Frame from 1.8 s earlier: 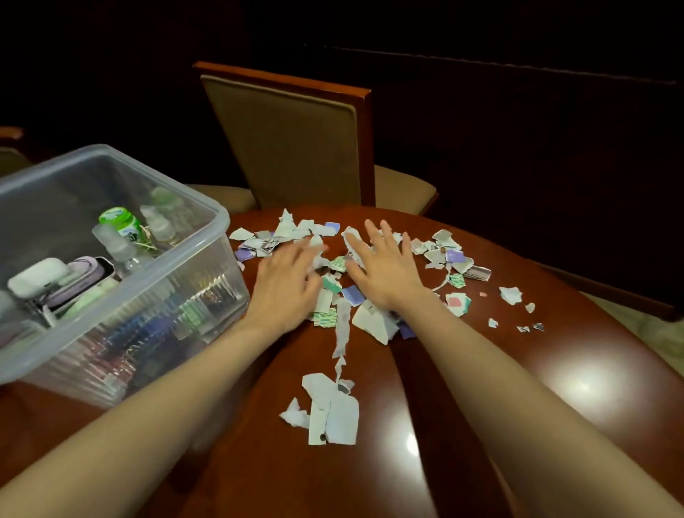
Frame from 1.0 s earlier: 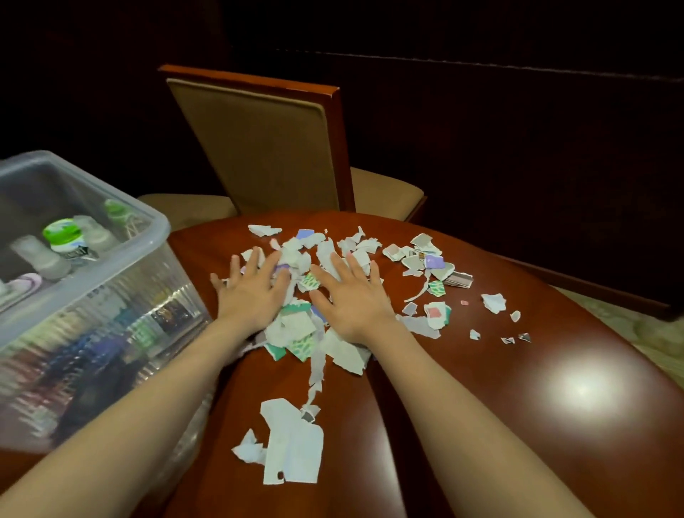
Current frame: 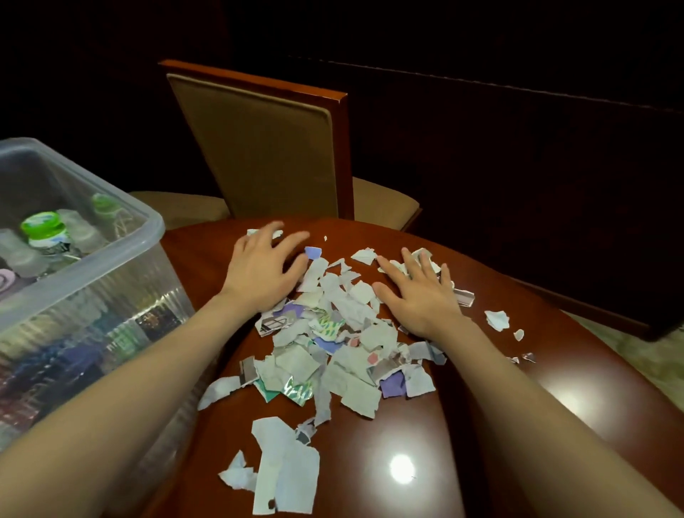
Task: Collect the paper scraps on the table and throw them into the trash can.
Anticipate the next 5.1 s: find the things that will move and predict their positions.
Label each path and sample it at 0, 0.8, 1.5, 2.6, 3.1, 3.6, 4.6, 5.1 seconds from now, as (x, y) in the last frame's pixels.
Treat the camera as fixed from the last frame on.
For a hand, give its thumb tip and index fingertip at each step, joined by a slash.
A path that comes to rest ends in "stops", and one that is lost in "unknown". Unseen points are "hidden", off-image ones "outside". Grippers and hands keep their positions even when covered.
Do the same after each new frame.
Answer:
pile of torn paper scraps: (331, 336) (352, 350) (350, 423) outside outside outside outside outside
left hand: (307, 250)/(306, 228) (375, 258)/(372, 235) (375, 342)/(368, 302) (314, 334)/(309, 296) outside/(333, 395) outside outside/(321, 437) unknown
right hand: (375, 280)/(377, 253) (430, 287)/(455, 252) (377, 341)/(384, 296) (366, 354)/(377, 309) (328, 505)/(342, 412) outside outside/(370, 500) outside

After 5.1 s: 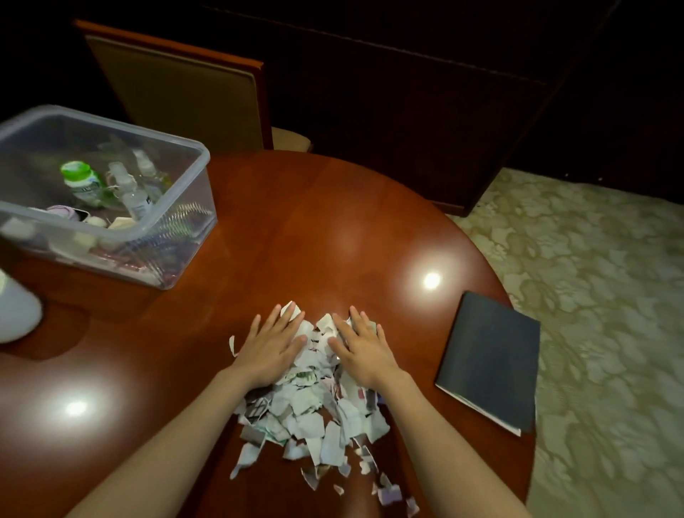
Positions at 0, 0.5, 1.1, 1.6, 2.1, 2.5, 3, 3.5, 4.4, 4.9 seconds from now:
pile of torn paper scraps: (312, 393) (310, 353) (290, 314) (311, 275) (336, 271) (331, 270) (332, 275) (344, 278) (313, 264) (313, 264)
handful of paper scraps: hidden hidden hidden hidden hidden hidden hidden (340, 376) (496, 422) outside
left hand: (311, 333)/(304, 305) (346, 418)/(339, 359) (346, 434)/(337, 380) (339, 433)/(338, 386) (339, 425)/(327, 388) (314, 408)/(323, 382) (303, 398)/(313, 382) (284, 387)/(291, 377) (459, 410)/(463, 401) outside
right hand: (329, 336)/(334, 310) (337, 439)/(346, 382) (334, 442)/(347, 381) (355, 420)/(358, 401) (375, 430)/(381, 411) (336, 438)/(345, 395) (355, 418)/(357, 392) (384, 412)/(371, 390) (547, 467)/(525, 460) outside

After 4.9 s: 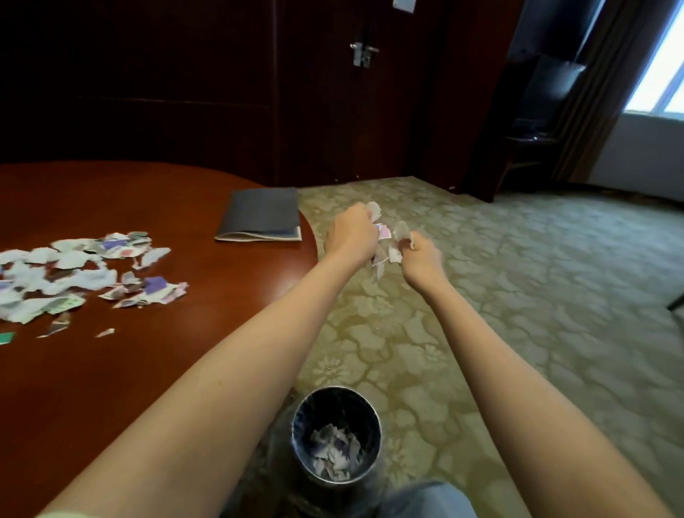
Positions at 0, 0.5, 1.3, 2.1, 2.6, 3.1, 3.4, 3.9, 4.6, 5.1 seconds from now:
pile of torn paper scraps: (75, 278) (75, 278) (75, 278) (75, 278) (75, 278) (75, 278) (75, 278) (75, 278) (75, 278) (116, 263)
handful of paper scraps: (385, 237) (392, 318) (342, 401) (334, 423) (333, 444) stops
left hand: (360, 220)/(364, 222) (372, 306)/(379, 309) (324, 378)/(324, 387) (324, 388)/(319, 394) (326, 396)/(324, 395) (343, 370)/(341, 370) (358, 339)/(357, 345) (344, 259)/(342, 262) (133, 276)/(144, 281) outside
right hand: (410, 243)/(394, 248) (410, 317)/(399, 321) (367, 396)/(364, 397) (344, 414)/(353, 403) (350, 413)/(350, 401) (374, 388)/(370, 373) (393, 364)/(384, 346) (378, 309)/(371, 290) (161, 406)/(174, 366) (119, 336)/(162, 263)

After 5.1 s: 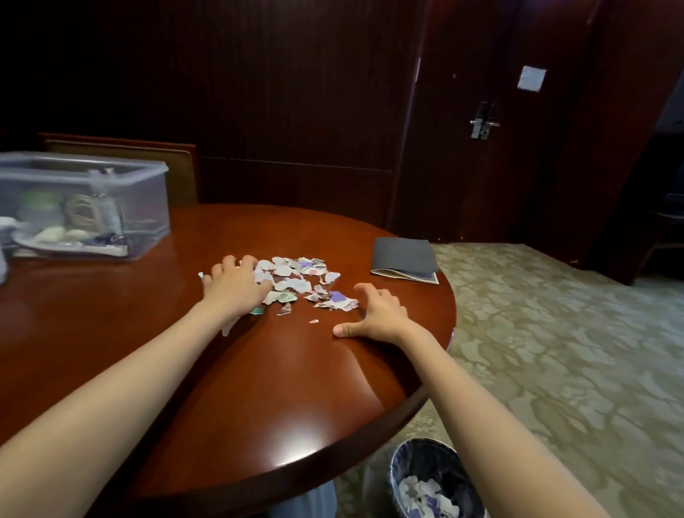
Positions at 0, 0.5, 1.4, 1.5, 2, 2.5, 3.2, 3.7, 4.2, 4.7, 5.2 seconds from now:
pile of torn paper scraps: (280, 283) (279, 297) (280, 292) (280, 291) (282, 290) (280, 289) (280, 289) (280, 289) (280, 289) hidden hidden
handful of paper scraps: hidden hidden hidden hidden hidden (308, 248) (434, 267) (519, 312) (502, 374) (459, 437) (443, 452)
left hand: (266, 279)/(251, 259) (246, 269)/(238, 261) (285, 289)/(286, 282) (284, 285)/(284, 279) (271, 257)/(257, 277) (290, 233)/(278, 255) (427, 259)/(412, 279) (515, 302)/(499, 317) (505, 362)/(487, 368) (460, 416)/(447, 423) (448, 425)/(438, 435)
right hand: (329, 328)/(352, 284) (294, 301)/(320, 264) (287, 278)/(295, 288) (287, 278)/(297, 287) (305, 263)/(318, 280) (330, 245)/(333, 263) (451, 256)/(460, 275) (537, 298)/(539, 318) (516, 364)/(513, 383) (477, 421)/(479, 437) (461, 448)/(466, 455)

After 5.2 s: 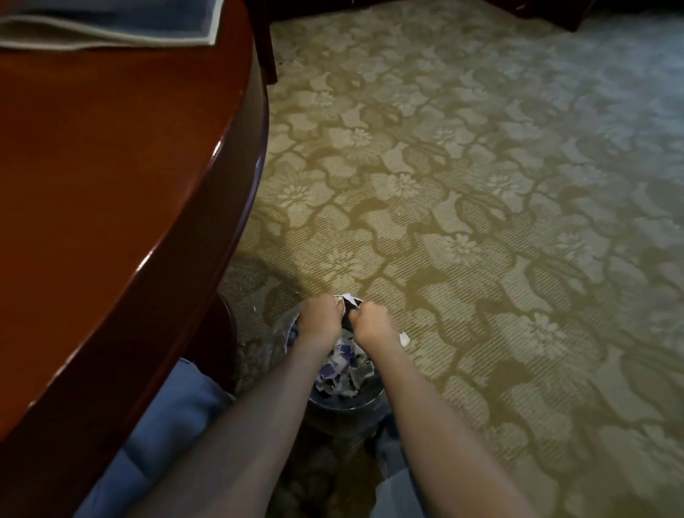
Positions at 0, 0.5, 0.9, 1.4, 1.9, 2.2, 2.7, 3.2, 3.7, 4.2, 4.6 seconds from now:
handful of paper scraps: (346, 310) (341, 333) (339, 352) (344, 364) stops
small white paper scrap: (404, 339) (404, 339) (404, 339) (404, 339) (404, 339) (404, 339) (402, 337) (406, 314) (394, 302) hidden hidden
left hand: (337, 296)/(327, 308) (336, 325)/(324, 314) (334, 325)/(334, 320) (357, 305)/(368, 308) (414, 296)/(419, 303) (410, 299)/(413, 306) (393, 309)/(396, 317) (403, 297)/(404, 294) (390, 300)/(396, 297) (337, 329)/(343, 328) (354, 299)/(354, 304)
right hand: (359, 314)/(362, 328) (348, 323)/(354, 333) (346, 335)/(342, 331) (392, 326)/(383, 324) (434, 335)/(429, 337) (420, 335)/(417, 334) (407, 339)/(409, 338) (412, 318)/(412, 312) (393, 309)/(399, 305) (380, 341)/(373, 342) (392, 317)/(387, 310)

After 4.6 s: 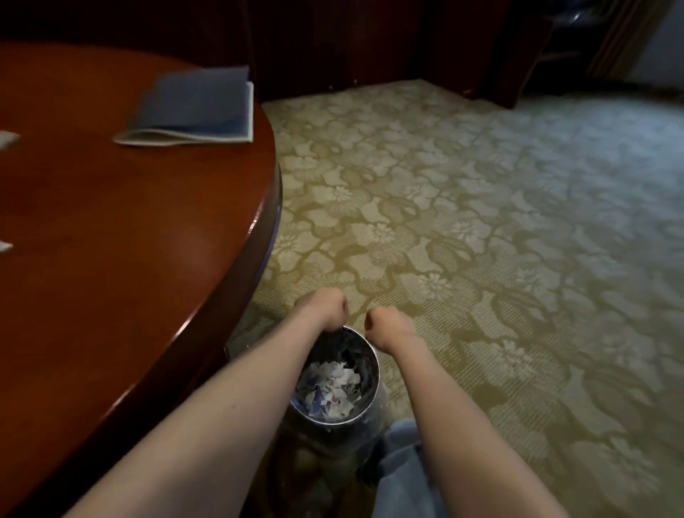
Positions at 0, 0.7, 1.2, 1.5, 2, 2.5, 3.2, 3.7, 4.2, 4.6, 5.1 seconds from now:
pile of torn paper scraps: (6, 141) (6, 141) (6, 141) outside outside outside outside outside outside stops
handful of paper scraps: hidden hidden hidden hidden hidden hidden hidden outside outside (0, 118) (292, 149)
left hand: (343, 312)/(343, 317) (221, 175)/(259, 190) outside outside outside outside outside outside outside outside (255, 118)/(262, 143)
right hand: (373, 326)/(369, 323) (308, 212)/(303, 213) (59, 219)/(62, 191) outside outside outside outside outside outside (54, 117)/(56, 114) (319, 150)/(312, 155)

